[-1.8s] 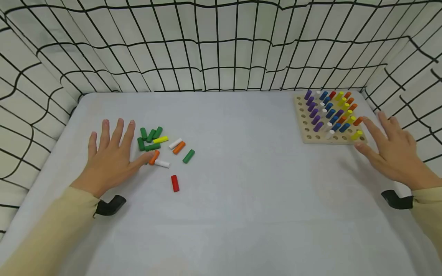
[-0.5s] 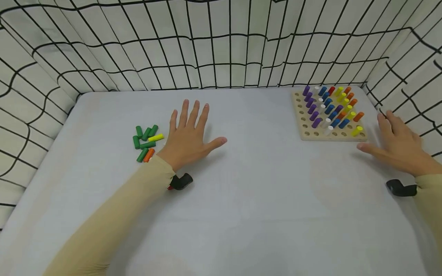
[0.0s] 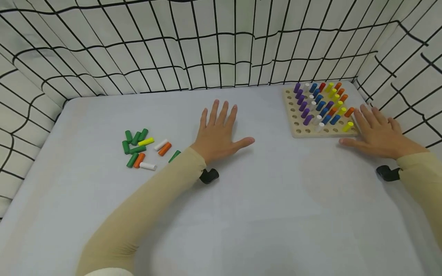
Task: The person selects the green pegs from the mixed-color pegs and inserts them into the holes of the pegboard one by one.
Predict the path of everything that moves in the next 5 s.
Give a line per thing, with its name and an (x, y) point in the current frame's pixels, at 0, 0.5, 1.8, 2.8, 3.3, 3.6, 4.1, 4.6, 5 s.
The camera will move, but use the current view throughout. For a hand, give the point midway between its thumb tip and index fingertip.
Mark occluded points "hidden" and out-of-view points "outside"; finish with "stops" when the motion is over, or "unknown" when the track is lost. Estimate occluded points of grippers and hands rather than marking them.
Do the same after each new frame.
wooden pegboard with colored pegs: (320, 112) (320, 112) (312, 113) (289, 117) (278, 122) (269, 125) (262, 134) (252, 147) (246, 154)
left hand: (236, 123) (266, 123) (282, 121) (260, 128) (247, 133) (239, 138) unknown
right hand: (338, 125) (336, 124) (325, 130) (306, 134) (294, 138) unknown

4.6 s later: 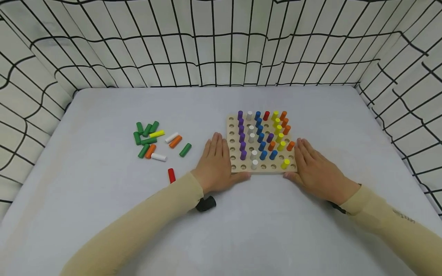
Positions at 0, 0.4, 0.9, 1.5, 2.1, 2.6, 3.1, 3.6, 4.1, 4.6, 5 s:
right hand: (281, 161) (276, 169) (272, 162) (269, 159) stops

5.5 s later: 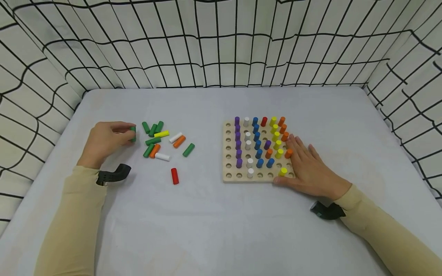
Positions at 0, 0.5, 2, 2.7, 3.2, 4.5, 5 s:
green peg: (133, 133) (140, 128) (186, 109) (209, 110) (216, 110) (228, 118) (228, 120)
left hand: (128, 131) (134, 125) (181, 105) (202, 105) (211, 106) (221, 114) (223, 116)

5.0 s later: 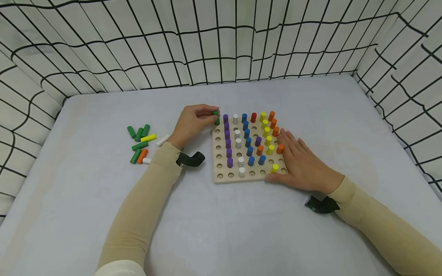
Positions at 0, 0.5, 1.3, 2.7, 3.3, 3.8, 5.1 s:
left hand: (210, 115) (210, 116) (204, 114) (151, 106) (128, 114) (119, 117) (125, 126)

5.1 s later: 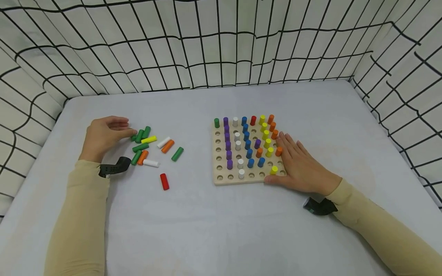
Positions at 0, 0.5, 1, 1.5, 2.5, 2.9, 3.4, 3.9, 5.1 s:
green peg: (133, 136) (132, 136) (133, 135) (130, 133) (130, 128) (136, 121) (159, 121) (173, 122) (207, 124)
left hand: (126, 127) (124, 132) (125, 134) (124, 133) (125, 124) (130, 118) (152, 118) (166, 119) (199, 120)

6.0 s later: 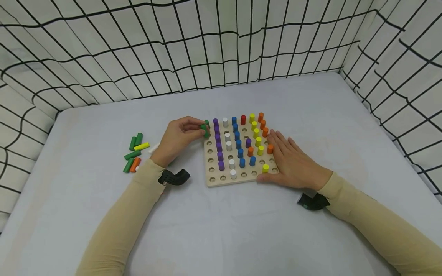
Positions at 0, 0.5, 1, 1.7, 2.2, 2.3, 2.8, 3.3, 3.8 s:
left hand: (197, 129) (199, 129) (200, 131) (199, 129) (185, 118) (180, 116) (153, 112) (130, 120) (119, 125)

